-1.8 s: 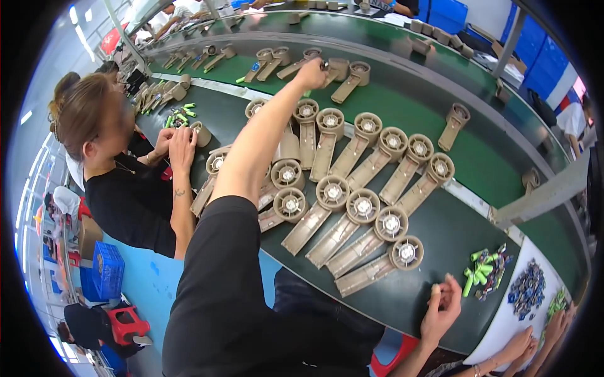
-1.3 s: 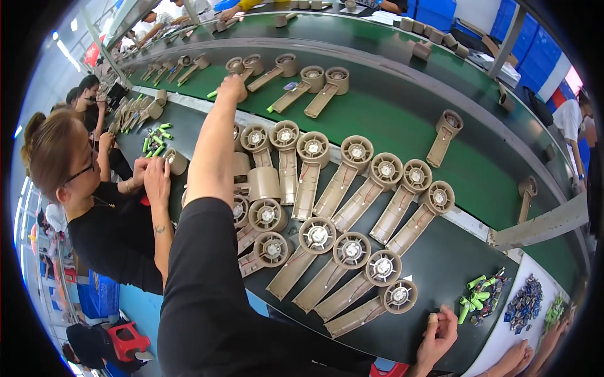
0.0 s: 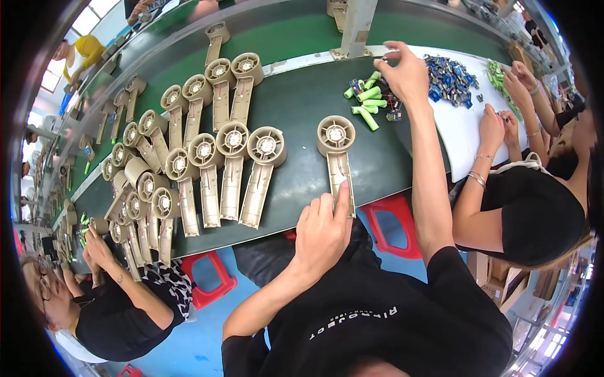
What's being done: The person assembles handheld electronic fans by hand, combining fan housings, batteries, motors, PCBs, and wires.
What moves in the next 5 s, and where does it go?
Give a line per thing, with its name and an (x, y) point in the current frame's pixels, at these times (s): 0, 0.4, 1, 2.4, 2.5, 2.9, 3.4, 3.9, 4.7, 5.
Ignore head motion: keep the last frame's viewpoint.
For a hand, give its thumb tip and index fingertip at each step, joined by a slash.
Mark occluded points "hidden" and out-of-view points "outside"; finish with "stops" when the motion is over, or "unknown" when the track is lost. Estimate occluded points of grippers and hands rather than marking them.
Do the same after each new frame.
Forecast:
beige fan housing: (338, 160) (334, 154) (337, 157) (337, 157) (337, 157) (337, 157) (337, 157) (337, 157) (334, 152) (109, 108)
green battery with wired circuit board: (387, 62) (376, 59) (339, 100) (311, 169) (308, 169) (304, 161) (316, 162) (320, 160) (331, 160) (108, 112)
left hand: (346, 215)/(346, 182) (348, 201)/(331, 184) (344, 123)/(335, 94) (333, 167)/(325, 167) (330, 163)/(324, 163) (315, 165)/(316, 149) (321, 173)/(317, 150) (320, 171)/(318, 147) (321, 169)/(303, 136) (111, 112)/(105, 108)
right hand: (378, 63)/(386, 48) (389, 58)/(409, 40) (366, 121)/(378, 73) (338, 168)/(334, 158) (337, 166)/(335, 156) (337, 157)/(335, 149) (332, 159)/(330, 151) (334, 156)/(332, 150) (379, 142)/(383, 123) (356, 144)/(357, 125)

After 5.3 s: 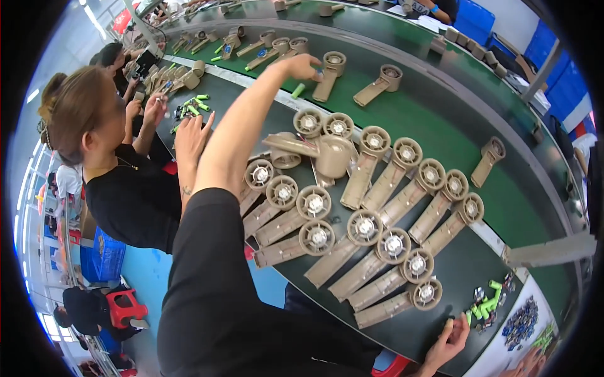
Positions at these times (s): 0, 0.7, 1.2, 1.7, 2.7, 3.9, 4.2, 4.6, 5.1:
beige fan housing: (291, 51) (277, 84) (268, 117) (268, 117) (268, 117) (268, 117) hidden hidden hidden
beige fan housing: (257, 43) (257, 43) (257, 43) (244, 43) (445, 327) (440, 342) stops
green battery with wired circuit board: (310, 80) (297, 76) (297, 76) (297, 76) hidden hidden hidden hidden hidden
green battery with wired circuit board: hidden hidden hidden hidden (507, 279) (414, 310) (407, 294) (410, 292) (415, 300)
left hand: (314, 73)/(315, 64) (257, 108)/(252, 108) (233, 54)/(231, 53) (233, 59)/(224, 54) (405, 343)/(433, 339) (420, 341)/(429, 335) (432, 322)/(429, 316) (419, 318)/(429, 303) (417, 323)/(434, 311)
right hand: (451, 321)/(460, 313) (451, 319)/(458, 314) (458, 323)/(466, 320) (441, 350)/(458, 339) (506, 297)/(509, 293) (443, 339)/(448, 332) (425, 329)/(435, 327) (435, 323)/(440, 323) (433, 323)/(437, 324)

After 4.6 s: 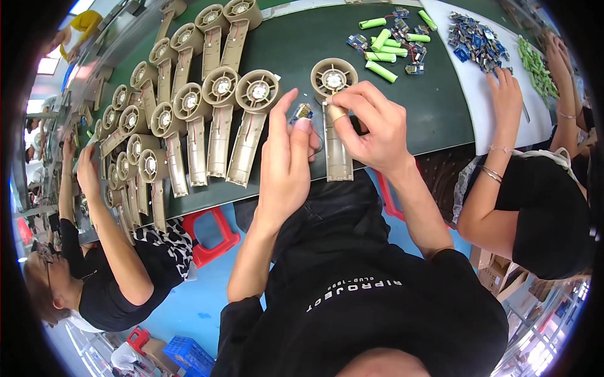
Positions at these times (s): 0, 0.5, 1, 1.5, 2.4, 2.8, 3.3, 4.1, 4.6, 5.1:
beige fan housing: (336, 113) (336, 113) (336, 113) (336, 113) (336, 113) (325, 104) (98, 84) (92, 98) stops
beige fan housing: (115, 61) (115, 61) (115, 61) (115, 61) (115, 61) (115, 61) (115, 61) (84, 113) (73, 56) (316, 103)
green battery with wired circuit board: (302, 116) (318, 117) (319, 114) (323, 112) (329, 115) (327, 114) (90, 90) (93, 116) stops
left hand: (302, 120)/(301, 99) (318, 129)/(314, 99) (318, 127)/(314, 96) (321, 125)/(320, 95) (322, 126)/(330, 99) (332, 132)/(308, 89) (102, 87)/(91, 87) (94, 123)/(92, 120) (70, 72)/(67, 73) (329, 152)/(319, 114)
right hand: (337, 108)/(336, 102) (334, 110)/(333, 104) (336, 107)/(336, 101) (336, 108)/(336, 99) (339, 109)/(338, 102) (371, 90)/(376, 70) (364, 94)/(368, 72) (382, 107)/(389, 94) (403, 44)/(405, 40) (431, 30)/(436, 25)

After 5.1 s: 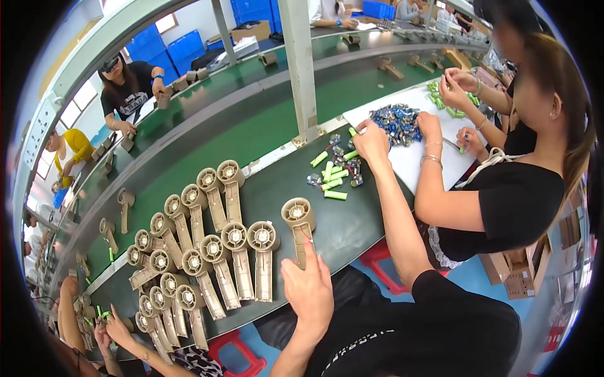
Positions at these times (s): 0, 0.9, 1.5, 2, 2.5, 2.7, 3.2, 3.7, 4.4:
green battery with wired circuit board: (356, 133) (297, 225) (299, 246) (290, 242) (301, 238) (302, 237) (304, 237) (307, 237) (311, 233)
left hand: (320, 260)/(306, 238) (302, 246)/(286, 227) (308, 248)/(309, 239) (299, 243)/(300, 233) (302, 246)/(295, 232) (303, 245)/(296, 231) (303, 246)/(297, 230) (304, 245)/(300, 231) (309, 246)/(306, 230)
right hand: (359, 137)/(362, 129) (307, 238)/(311, 222) (333, 233)/(329, 226) (315, 235)/(308, 230) (312, 236)/(312, 231) (312, 236)/(311, 231) (311, 233)/(309, 229) (313, 231)/(310, 227) (317, 228)/(312, 225)

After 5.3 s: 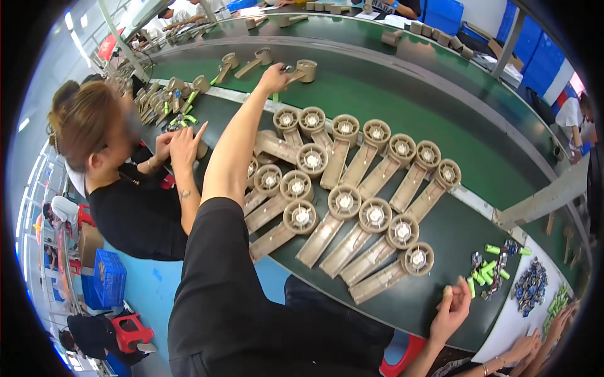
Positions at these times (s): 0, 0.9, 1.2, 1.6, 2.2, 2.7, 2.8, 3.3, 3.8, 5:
beige fan housing: (297, 74) (279, 81) (279, 81) (279, 81) (279, 81) (279, 81) (279, 81) (279, 81) (279, 81) hidden
beige fan housing: (254, 62) (265, 50) (309, 33) (442, 282) (446, 302) stops
green battery with wired circuit board: (520, 242) (520, 242) (520, 242) (518, 248) (514, 267) (424, 288) (410, 287) (408, 286) (416, 283) (424, 287)
left hand: (288, 78)/(286, 75) (257, 60)/(255, 56) (288, 42)/(286, 30) (410, 310)/(436, 300) (427, 315)/(443, 302) (416, 313)/(438, 299) (408, 302)/(429, 291) (423, 310)/(428, 305) (425, 295)/(433, 286) (418, 293)/(434, 284)
right hand: (448, 289)/(458, 277) (452, 298)/(460, 292) (439, 280)/(443, 273) (520, 258)/(521, 254) (525, 287)/(527, 269) (426, 316)/(445, 309) (420, 322)/(436, 316) (447, 307)/(452, 297) (435, 298)/(436, 290) (434, 294)/(435, 290)

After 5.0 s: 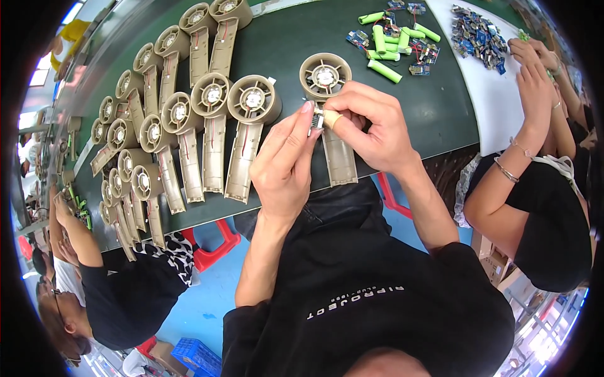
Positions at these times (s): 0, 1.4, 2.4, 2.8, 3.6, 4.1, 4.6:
beige fan housing: (332, 113) (332, 113) (327, 97) (151, 1) (107, 43) stops
beige fan housing: hidden hidden outside outside outside (327, 106) (324, 110)
green battery with wired circuit board: (316, 120) (313, 119) (304, 114) (139, 5) (79, 73) stops
green battery with wired circuit board: (384, 71) (384, 71) hidden hidden hidden (384, 69) (402, 72)
left hand: (313, 132)/(312, 105) (313, 131)/(310, 104) (316, 127)/(289, 76) (150, 6)/(148, 5) (240, 26)/(227, 8) (329, 138)/(309, 97) (313, 123)/(316, 113)
right hand: (331, 115)/(329, 111) (328, 118)/(331, 108) (371, 99)/(376, 75) (302, 15)/(310, 9) (343, 38)/(335, 46) (393, 57)/(399, 58) (400, 80)/(398, 61)

